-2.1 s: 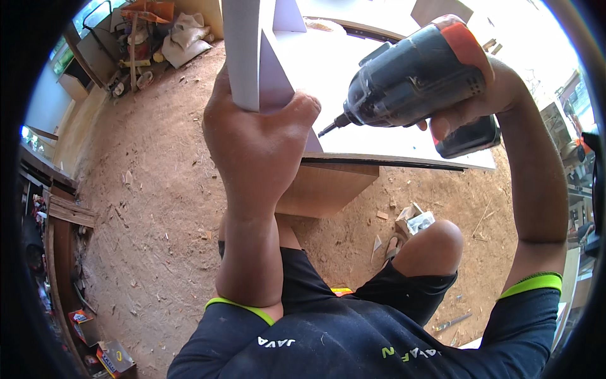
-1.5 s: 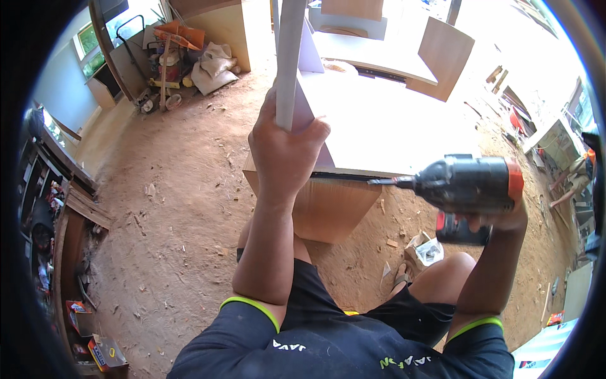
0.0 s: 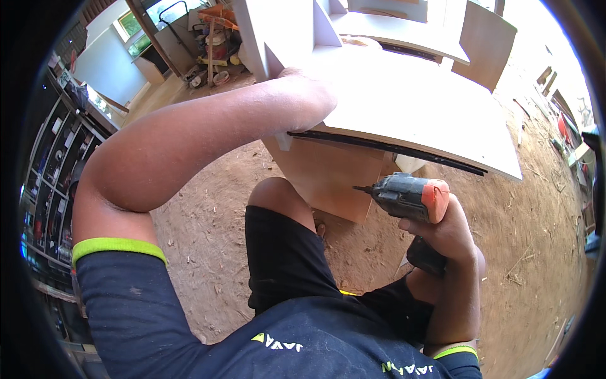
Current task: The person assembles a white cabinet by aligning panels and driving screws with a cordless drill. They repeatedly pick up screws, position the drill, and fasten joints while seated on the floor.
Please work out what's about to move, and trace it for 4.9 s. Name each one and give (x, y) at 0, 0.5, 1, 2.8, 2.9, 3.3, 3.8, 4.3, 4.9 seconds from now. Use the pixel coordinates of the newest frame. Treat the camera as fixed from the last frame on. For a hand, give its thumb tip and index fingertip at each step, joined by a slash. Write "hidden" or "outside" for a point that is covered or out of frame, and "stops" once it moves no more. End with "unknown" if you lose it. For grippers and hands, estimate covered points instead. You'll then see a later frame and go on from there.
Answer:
black and orange cordless drill: (411, 198) (411, 198) (405, 198) (359, 227) (358, 227) (361, 222) (364, 225) stops
left hand: (297, 113)/(304, 105) (294, 117)/(307, 108) (295, 115)/(303, 109) (318, 125)/(387, 231) (317, 125)/(386, 226) (334, 129)/(424, 219) (339, 133)/(432, 194) (351, 137)/(454, 179) (341, 140)/(434, 163)
right hand: (398, 227)/(407, 193) (397, 228)/(406, 192) (394, 227)/(401, 193) (352, 242)/(362, 234) (353, 242)/(363, 234) (355, 239)/(366, 230) (357, 240)/(369, 233) (352, 240)/(364, 229) (357, 245)/(368, 233)

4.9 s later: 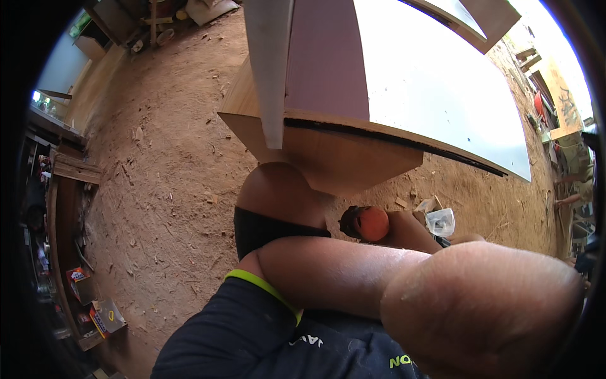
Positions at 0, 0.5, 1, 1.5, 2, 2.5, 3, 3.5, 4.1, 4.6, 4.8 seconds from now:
black and orange cordless drill: (366, 224) (363, 227) (358, 231) (350, 237) (343, 230) (347, 231) (372, 225) (439, 217) (443, 204) stops
right hand: (364, 247)/(371, 228) (388, 279)/(371, 249) (360, 259)/(364, 234) (353, 261)/(359, 238) (342, 252)/(350, 234) (348, 253)/(352, 233) (363, 250)/(369, 228) (427, 235)/(441, 216) (438, 220)/(443, 199) (435, 207)/(438, 188) (434, 204)/(438, 185)

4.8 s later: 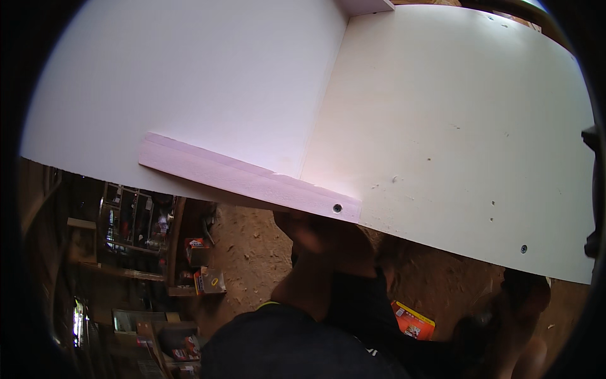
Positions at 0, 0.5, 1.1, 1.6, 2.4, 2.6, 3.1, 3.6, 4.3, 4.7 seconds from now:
black and orange cordless drill: (524, 292) (513, 281) (511, 290) (507, 290) (502, 270) (501, 250) (475, 258) (449, 275) stops
left hand: (286, 201)/(292, 179) (251, 127)/(197, 115) (243, 121)/(217, 115) (229, 151)/(200, 121) (350, 186)/(313, 134) (374, 181)/(332, 118) (386, 182)/(325, 110) (373, 188)/(340, 116) (358, 186)/(324, 117) (359, 188)/(326, 119)
right hand: (507, 290)/(525, 264) (491, 306)/(512, 278) (485, 319)/(511, 298) (474, 318)/(503, 303) (482, 292)/(493, 282) (484, 269)/(491, 264) (462, 261)/(469, 259) (398, 280)/(405, 275) (340, 201)/(350, 162) (336, 206)/(338, 173)

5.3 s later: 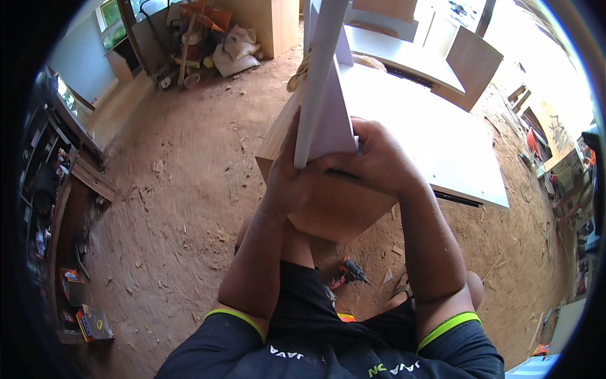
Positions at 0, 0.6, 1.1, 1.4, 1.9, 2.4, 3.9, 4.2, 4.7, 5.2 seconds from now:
white L-shaped panel assembly: (412, 125) (398, 124) (397, 122) (396, 121) (395, 127) stops
left hand: (330, 159)/(302, 112) (320, 163)/(302, 125) (317, 162)/(304, 130) (315, 162)/(301, 136) (270, 155)/(255, 160) (223, 141)/(203, 144) (215, 169)/(207, 162) (242, 167)/(213, 160) (289, 173)/(271, 157) (377, 238)/(373, 219)
right hand: (323, 165)/(325, 142) (480, 157)/(493, 152) (500, 184)/(500, 189) (500, 178)/(498, 184) (470, 251)/(466, 256) (419, 265)/(417, 265) (414, 269)/(415, 266) (419, 266)/(416, 268) (437, 267)/(439, 266) (437, 231)/(436, 224)

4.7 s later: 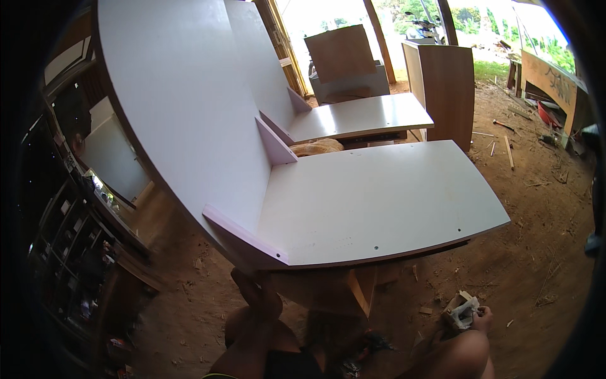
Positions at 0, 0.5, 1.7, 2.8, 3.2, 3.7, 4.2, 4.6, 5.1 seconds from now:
black and orange cordless drill: (374, 341) (374, 341) (371, 342) (362, 334) (306, 355) (291, 373) outside outside outside
left hand: (258, 272)/(247, 260) (322, 320)/(315, 304) (303, 308)/(307, 300) (305, 308)/(308, 300) (311, 305)/(312, 300) (373, 304)/(376, 312) (390, 347)/(390, 352) (369, 356)/(368, 359) (364, 368)/(370, 372)
right hand: (476, 312)/(479, 310) (416, 299)/(420, 288) (377, 339)/(387, 340) (367, 335)/(377, 325) (320, 360)/(318, 339) (338, 375)/(330, 346) outside/(299, 378) outside outside/(301, 376)

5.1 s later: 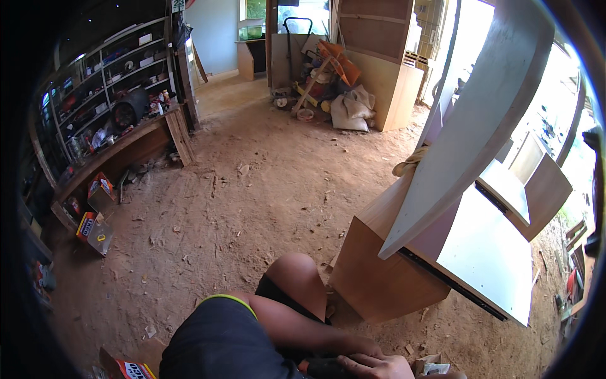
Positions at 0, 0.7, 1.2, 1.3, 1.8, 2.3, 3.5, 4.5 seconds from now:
black and orange cordless drill: (325, 368) (362, 335) (369, 360) (374, 353) (379, 358) (377, 361) (354, 372) (249, 93)
long twist drill bit: hidden (389, 292) (396, 310) (401, 301) hidden hidden (387, 287) (315, 55)
left hand: (389, 372)/(385, 377) (379, 315)/(382, 332) (379, 335)/(383, 333) (379, 311)/(385, 321) (399, 305)/(401, 306) (394, 294)/(396, 299) (333, 367)/(372, 338) (269, 102)/(272, 120)
right hand: outside/(346, 359) (381, 364)/(407, 332) (359, 357)/(388, 326) (369, 356)/(400, 324) (366, 376)/(400, 337) outside/(396, 339) (351, 376)/(379, 342) (411, 212)/(466, 205)

